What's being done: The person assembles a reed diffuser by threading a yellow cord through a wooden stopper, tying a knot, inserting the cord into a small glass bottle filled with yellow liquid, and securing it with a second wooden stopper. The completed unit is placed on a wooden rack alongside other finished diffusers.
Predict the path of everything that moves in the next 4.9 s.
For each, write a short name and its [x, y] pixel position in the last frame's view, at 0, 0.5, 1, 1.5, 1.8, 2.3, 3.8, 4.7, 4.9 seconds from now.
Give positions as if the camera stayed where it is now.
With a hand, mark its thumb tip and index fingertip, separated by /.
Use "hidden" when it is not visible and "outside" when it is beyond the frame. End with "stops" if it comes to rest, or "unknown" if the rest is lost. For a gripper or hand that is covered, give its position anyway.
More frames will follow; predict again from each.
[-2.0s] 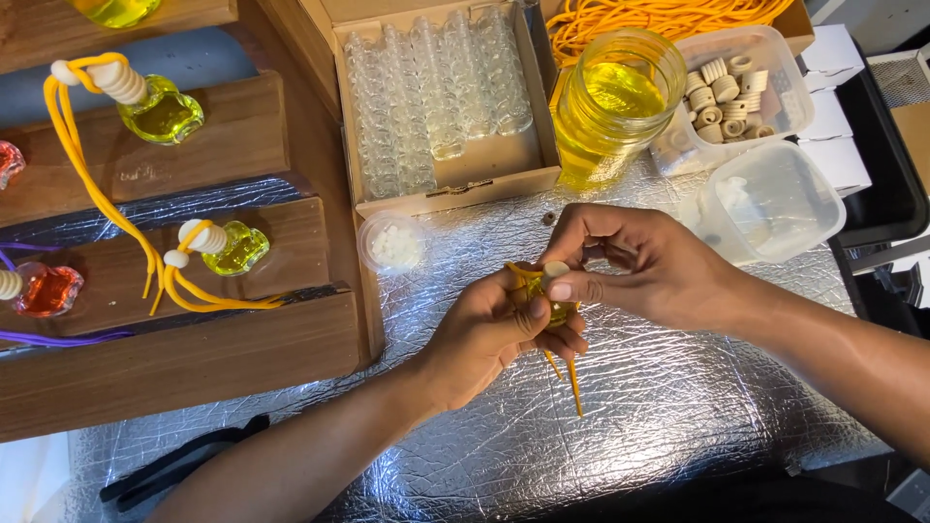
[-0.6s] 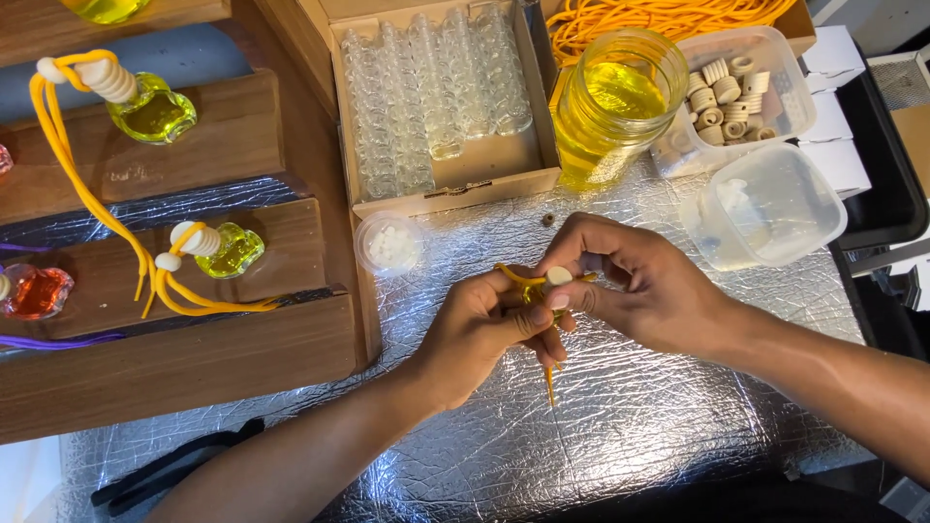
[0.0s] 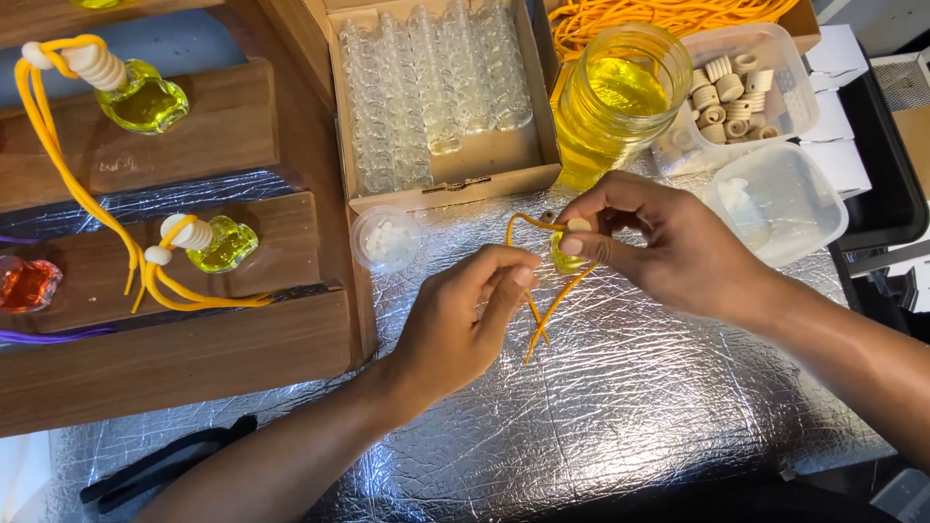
yellow cord: [552, 302] [561, 302] [570, 303] [526, 303] [516, 281] [516, 280] [546, 280] [540, 275] [538, 275]
left hand: [519, 279]/[540, 262] [502, 322]/[548, 305] [505, 268]/[527, 256] [497, 247]/[519, 250] [483, 243]/[487, 238] [516, 258]/[500, 265] [538, 292]/[544, 282] stops
right hand: [568, 249]/[558, 231] [572, 259]/[573, 229] [580, 296]/[564, 289] [558, 324]/[556, 318] [546, 299]/[543, 290] [534, 310]/[532, 303] [563, 286]/[545, 267] [559, 290]/[531, 265] [556, 291]/[532, 265]

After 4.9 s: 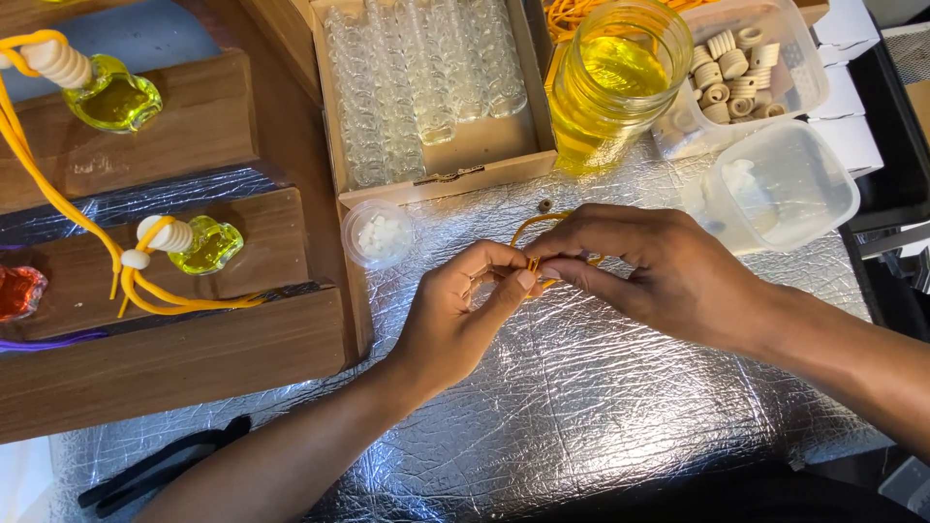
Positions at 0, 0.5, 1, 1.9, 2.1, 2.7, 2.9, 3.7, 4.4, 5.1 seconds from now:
small glass bottle with wooden cap: [576, 227] [576, 227] [576, 227] [576, 227] [576, 227] [576, 227] [581, 227] [523, 229] stops
small wooden bead: [545, 206] [545, 206] [545, 206] [545, 206] [545, 206] [545, 206] [545, 206] [545, 206] [563, 216] [548, 257]
left hand: [530, 281]/[536, 278] [530, 279]/[538, 276] [536, 286]/[541, 280] [537, 286]/[542, 282] [537, 287]/[544, 280] [527, 274]/[532, 272] [527, 273]/[533, 272] [512, 265]/[521, 263] [515, 264]/[523, 262] [528, 274]/[534, 274]
right hand: [552, 283]/[526, 258] [552, 271]/[528, 252] [554, 270]/[532, 267] [551, 275]/[536, 270] [551, 277]/[541, 265] [571, 262]/[579, 181] [568, 259]/[566, 209] [575, 206]/[565, 183] [570, 225]/[557, 215] [561, 256]/[548, 246]

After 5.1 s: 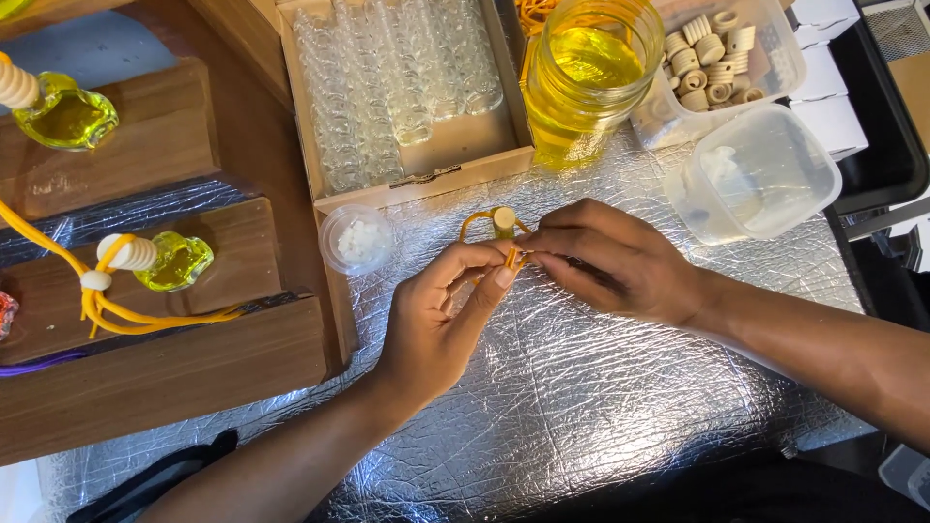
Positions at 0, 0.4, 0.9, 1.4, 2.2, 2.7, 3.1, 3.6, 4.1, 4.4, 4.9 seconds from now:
yellow cord: [513, 259] [506, 258] [517, 264] [529, 279] [520, 273] [518, 285] [515, 294] [512, 288] [511, 279] [515, 281] [514, 293]
small wooden bead: [525, 257] [528, 254] [539, 250] [538, 267] [537, 265] [531, 280] [531, 285] [529, 279] [532, 269] [538, 273] [530, 284]
left hand: [505, 276]/[511, 275] [498, 272]/[507, 270] [511, 281]/[520, 278] [517, 294]/[529, 292] [513, 285]/[526, 288] [515, 302]/[523, 312] [509, 313]/[518, 327] [504, 300]/[516, 311] [497, 284]/[512, 298] [499, 287]/[514, 299] [506, 295]/[516, 313]
right hand: [538, 255]/[524, 246] [534, 260]/[525, 240] [546, 253]/[533, 235] [549, 273]/[533, 252] [543, 270]/[531, 250] [543, 283]/[529, 267] [544, 290]/[532, 272] [541, 281]/[522, 265] [542, 277]/[531, 260] [546, 279]/[538, 258] [541, 289]/[530, 273]

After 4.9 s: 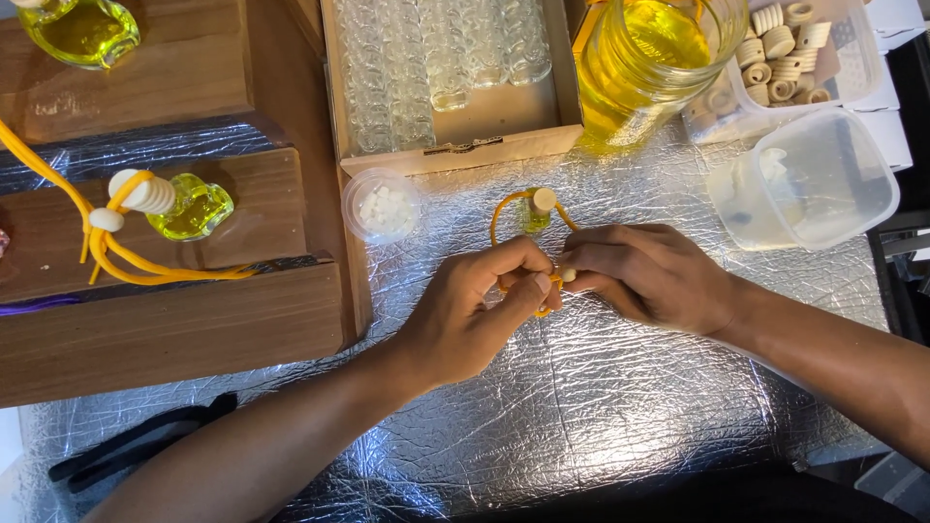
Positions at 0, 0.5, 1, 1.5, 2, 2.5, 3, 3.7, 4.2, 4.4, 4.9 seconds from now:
yellow cord: [555, 280] [559, 262] [559, 255] [520, 258] [503, 270] [574, 224] [541, 284] [555, 289] [536, 317] [529, 317] [521, 323]
small wooden bead: [568, 273] [555, 253] [553, 255] [552, 262] [550, 257] [548, 253] [534, 241] [549, 247] [543, 250] [539, 242] [536, 239]
left hand: [547, 282]/[555, 302] [542, 264]/[552, 272] [537, 264]/[548, 268] [543, 278]/[546, 270] [551, 283]/[550, 244] [547, 269]/[543, 247] [522, 233]/[556, 289] [544, 262]/[556, 274] [550, 262]/[554, 286] [539, 252]/[556, 263] [539, 250]/[553, 262]
right hand: [577, 279]/[568, 261] [593, 262]/[577, 236] [582, 255]/[582, 244] [573, 268]/[570, 259] [577, 282]/[566, 284] [625, 209]/[635, 221] [577, 346]/[589, 369] [547, 301]/[561, 330] [522, 346]/[551, 391] [519, 371]/[515, 404] [534, 333]/[536, 363]

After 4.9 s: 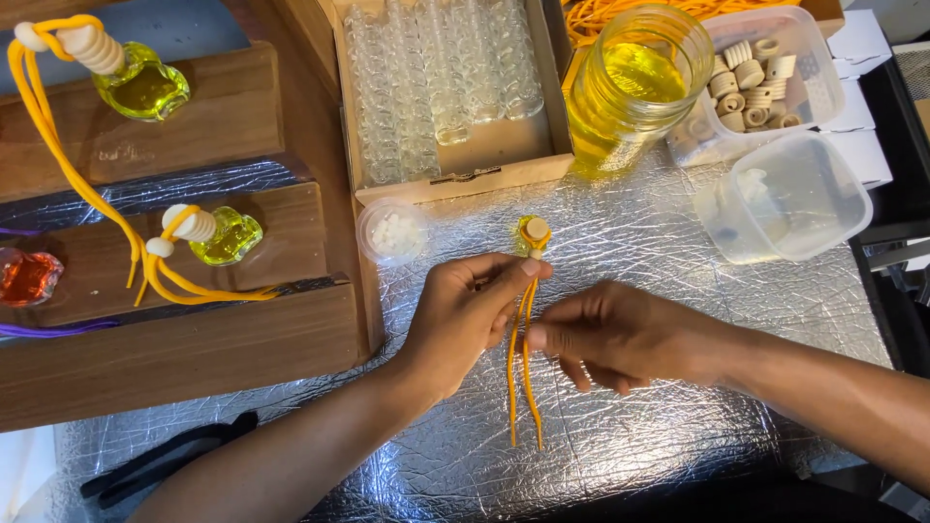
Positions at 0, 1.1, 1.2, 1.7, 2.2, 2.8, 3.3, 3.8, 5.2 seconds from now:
small glass bottle with wooden cap: [532, 235] [532, 235] [532, 235] [536, 241] [545, 243] [547, 247] [548, 241] [542, 249] [535, 255]
yellow cord: [522, 334] [512, 332] [513, 333] [515, 331] [525, 323] [514, 324] [519, 318] [488, 374] [449, 379]
left hand: [536, 266]/[550, 277] [523, 254]/[537, 265] [523, 255]/[537, 267] [529, 267]/[544, 279] [529, 267]/[532, 278] [526, 268]/[528, 285] [526, 264]/[535, 275] [514, 271]/[513, 287] [508, 263]/[514, 270]
right hand: [535, 343]/[538, 373] [539, 333]/[524, 351] [548, 299]/[542, 318] [534, 273]/[530, 221] [538, 274]/[533, 225] [540, 281]/[537, 230] [538, 273]/[537, 223] [535, 281]/[532, 230] [539, 268]/[534, 245]

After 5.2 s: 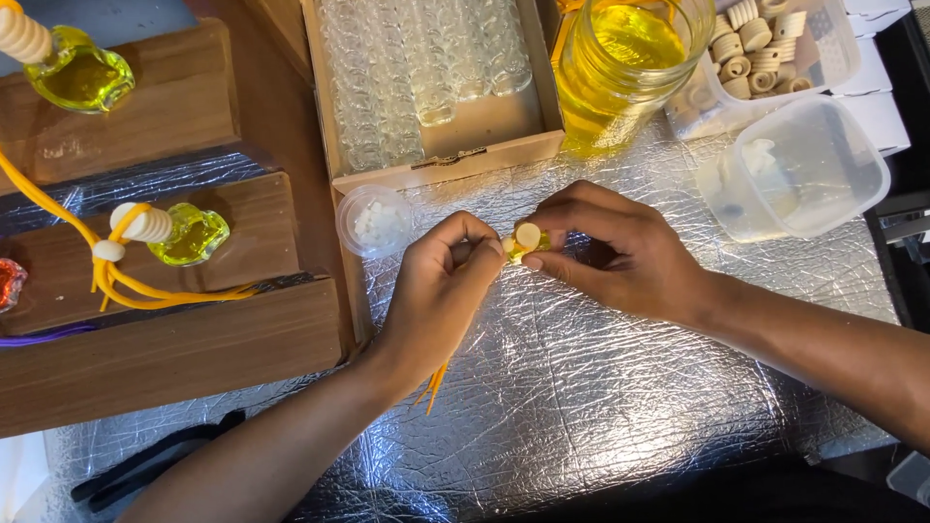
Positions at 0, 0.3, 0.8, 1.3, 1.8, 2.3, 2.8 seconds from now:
small glass bottle with wooden cap: [526, 243] [513, 238] [524, 238] [525, 241] [530, 228] [535, 206] [525, 192]
yellow cord: [437, 378] [439, 360] [438, 367] [443, 376] [451, 381] [458, 225] [444, 216]
small wooden bead: [509, 245] [502, 232] [505, 236] [502, 238] [512, 228] [520, 200] [507, 185]
left hand: [498, 252]/[506, 259] [495, 242]/[500, 243] [499, 245]/[508, 249] [495, 253]/[501, 252] [492, 249]/[500, 241] [514, 280]/[540, 284] [523, 286]/[541, 269]
right hand: [532, 257]/[526, 232] [532, 255]/[521, 215] [533, 254]/[533, 238] [534, 255]/[538, 242] [534, 244]/[538, 223] [545, 215]/[543, 181] [553, 205]/[551, 180]

